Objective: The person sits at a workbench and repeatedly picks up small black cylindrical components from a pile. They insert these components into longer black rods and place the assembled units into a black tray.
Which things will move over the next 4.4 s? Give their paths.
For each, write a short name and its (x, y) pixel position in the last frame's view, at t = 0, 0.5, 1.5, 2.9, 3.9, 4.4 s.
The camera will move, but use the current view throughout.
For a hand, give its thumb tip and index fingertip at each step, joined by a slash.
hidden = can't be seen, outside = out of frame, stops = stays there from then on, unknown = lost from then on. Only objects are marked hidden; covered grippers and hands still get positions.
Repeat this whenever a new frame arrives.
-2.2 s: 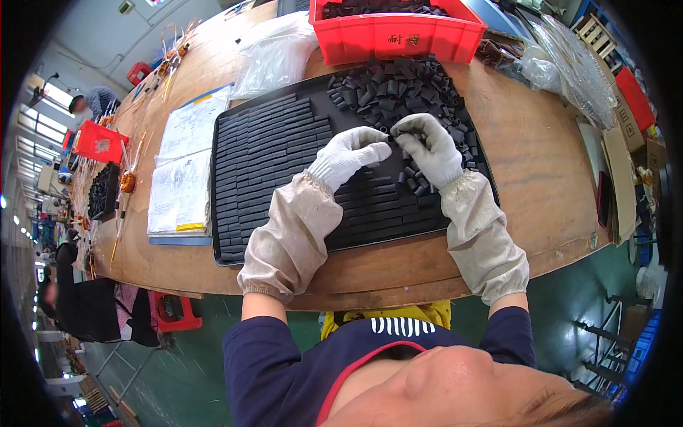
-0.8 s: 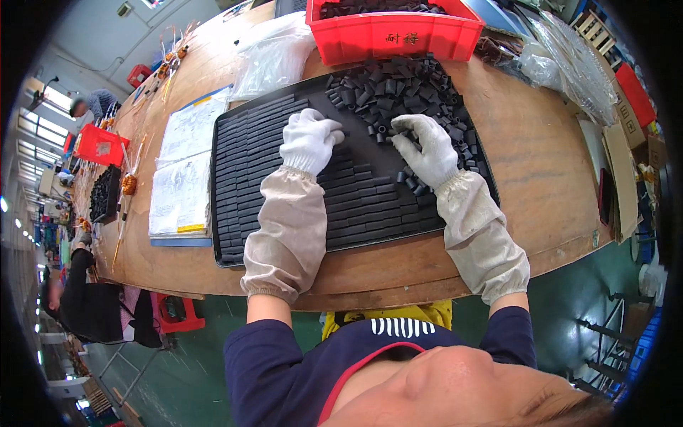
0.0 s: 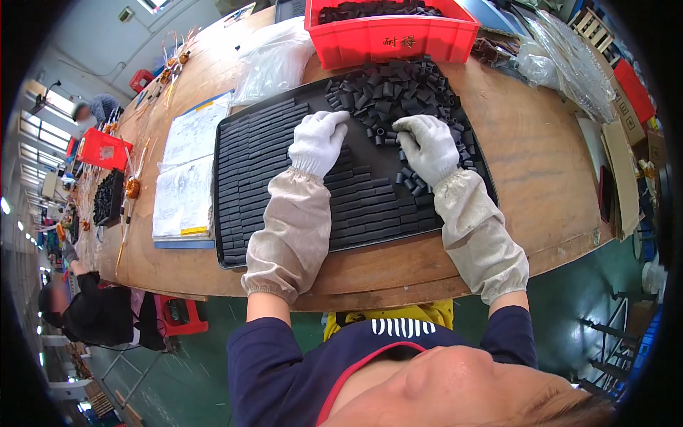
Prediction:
black tube sleeve: hidden hidden (390, 141) (378, 131) (383, 145) (364, 168)
left hand: (344, 129)/(345, 116) (364, 106)/(365, 94) (382, 144)/(392, 135) (374, 136)/(377, 131) (385, 154)/(385, 147) (361, 161)/(357, 154)
right hand: (401, 134)/(399, 126) (399, 137)/(397, 131) (400, 138)/(395, 131) (402, 166)/(403, 151) (394, 149)/(393, 139) (403, 136)/(402, 126)

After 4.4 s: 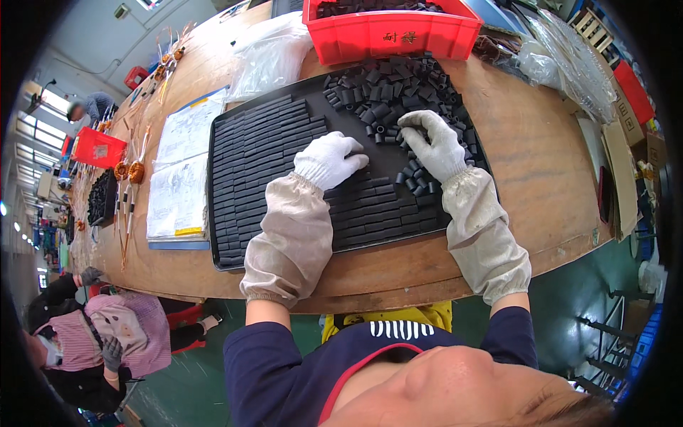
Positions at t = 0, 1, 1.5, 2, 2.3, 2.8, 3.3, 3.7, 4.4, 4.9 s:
black tube sleeve: hidden (379, 130) (379, 131) (381, 140) (379, 133) (384, 139) (387, 139) (391, 144) (334, 119) hidden
left hand: (361, 159)/(356, 152) (368, 135)/(376, 125) (366, 134)/(374, 125) (376, 142)/(383, 132) (373, 136)/(377, 124) (387, 147)/(386, 134) (382, 148)/(384, 139) (390, 153)/(389, 147) (333, 126)/(329, 116) (337, 138)/(340, 114)
right hand: (403, 134)/(403, 123) (402, 153)/(408, 141) (395, 150)/(394, 142) (393, 162)/(393, 150) (393, 150)/(393, 139) (398, 143)/(389, 136) (397, 135)/(395, 126) (396, 136)/(396, 131) (399, 132)/(399, 119) (439, 106)/(439, 97)

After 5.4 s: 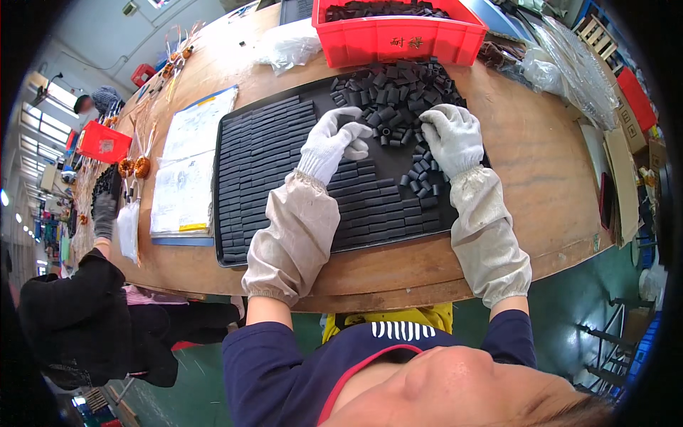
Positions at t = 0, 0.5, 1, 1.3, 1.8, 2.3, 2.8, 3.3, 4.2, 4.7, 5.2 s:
black tube sleeve: hidden (373, 120) (375, 124) (389, 139) (390, 141) (352, 113) hidden hidden hidden hidden hidden
left hand: (356, 124)/(359, 116) (352, 119)/(365, 115) (366, 127)/(373, 127) (382, 143)/(385, 138) (387, 145)/(390, 143) (349, 124)/(349, 111) (328, 136)/(340, 128) (322, 128)/(336, 118) (366, 118)/(362, 105) (384, 117)/(380, 108) (386, 144)/(386, 131)
right hand: (428, 126)/(426, 118) (441, 123)/(447, 121) (438, 133)/(452, 131) (415, 133)/(415, 126) (403, 148)/(404, 136) (404, 141)/(407, 126) (413, 130)/(416, 117) (422, 122)/(424, 112) (433, 123)/(438, 111) (433, 116)/(432, 106) (407, 140)/(402, 124)

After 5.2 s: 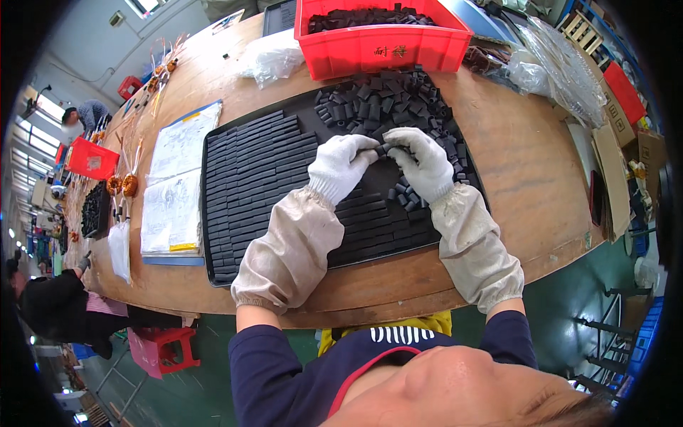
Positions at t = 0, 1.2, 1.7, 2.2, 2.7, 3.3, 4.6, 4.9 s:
black tube sleeve: (380, 151) (332, 122) hidden hidden hidden hidden hidden hidden
left hand: (372, 157)/(372, 144) (333, 132)/(331, 119) (317, 143)/(326, 134) (367, 164)/(378, 141) (373, 161)/(382, 147) (361, 148)/(369, 136) (367, 163)/(360, 162) (366, 158)/(368, 149)
right hand: (393, 153)/(388, 138) (393, 151)/(393, 133) (409, 137)/(410, 121) (440, 119)/(441, 108) (425, 136)/(424, 126) (422, 136)/(422, 130) (395, 163)/(392, 154) (388, 175)/(382, 161)

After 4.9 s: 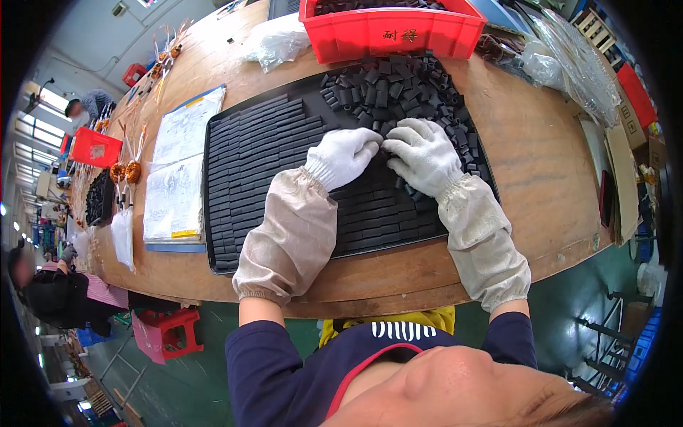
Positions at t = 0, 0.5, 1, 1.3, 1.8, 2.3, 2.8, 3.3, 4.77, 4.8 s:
black tube sleeve: hidden hidden hidden (380, 129) (398, 138) (394, 141) (394, 138) (391, 137) hidden hidden
left hand: (372, 144)/(375, 135) (369, 143)/(370, 129) (373, 145)/(371, 131) (372, 137)/(375, 129) (384, 144)/(391, 132) (390, 148)/(392, 139) (388, 147)/(388, 139) (386, 142)/(389, 137) (390, 141)/(381, 117) (390, 139)/(384, 118)
right hand: (395, 163)/(389, 148) (392, 167)/(385, 151) (392, 153)/(394, 137) (402, 141)/(397, 125) (408, 136)/(406, 129) (407, 141)/(401, 134) (404, 136)/(398, 116) (401, 145)/(397, 130) (396, 151)/(388, 131) (398, 149)/(390, 129)

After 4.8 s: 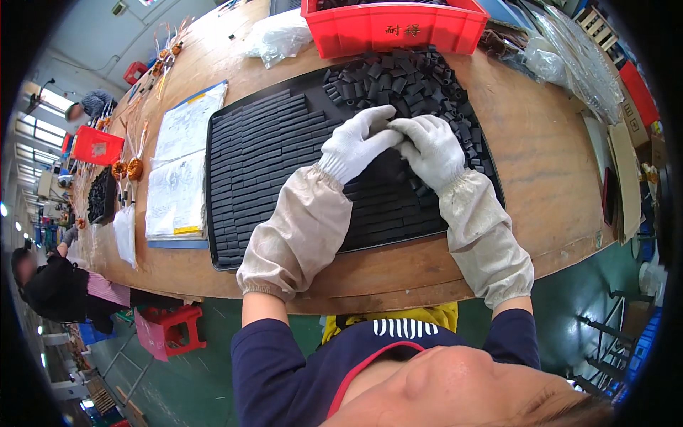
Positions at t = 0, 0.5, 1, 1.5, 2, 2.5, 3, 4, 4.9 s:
black tube sleeve: hidden hidden (382, 120) (394, 134) (395, 134) (391, 131) (392, 134) hidden hidden
left hand: (394, 134)/(387, 113) (391, 145)/(391, 131) (377, 132)/(377, 103) (390, 141)/(390, 131) (391, 144)/(392, 135) (387, 141)/(384, 133) (384, 140)/(381, 132) (348, 141)/(358, 138) (378, 134)/(375, 122)
right hand: (401, 144)/(394, 124) (407, 128)/(408, 115) (407, 130)/(408, 115) (406, 138)/(398, 129) (405, 136)/(401, 124) (404, 132)/(402, 117) (399, 141)/(396, 127) (399, 155)/(385, 144) (407, 140)/(403, 131)

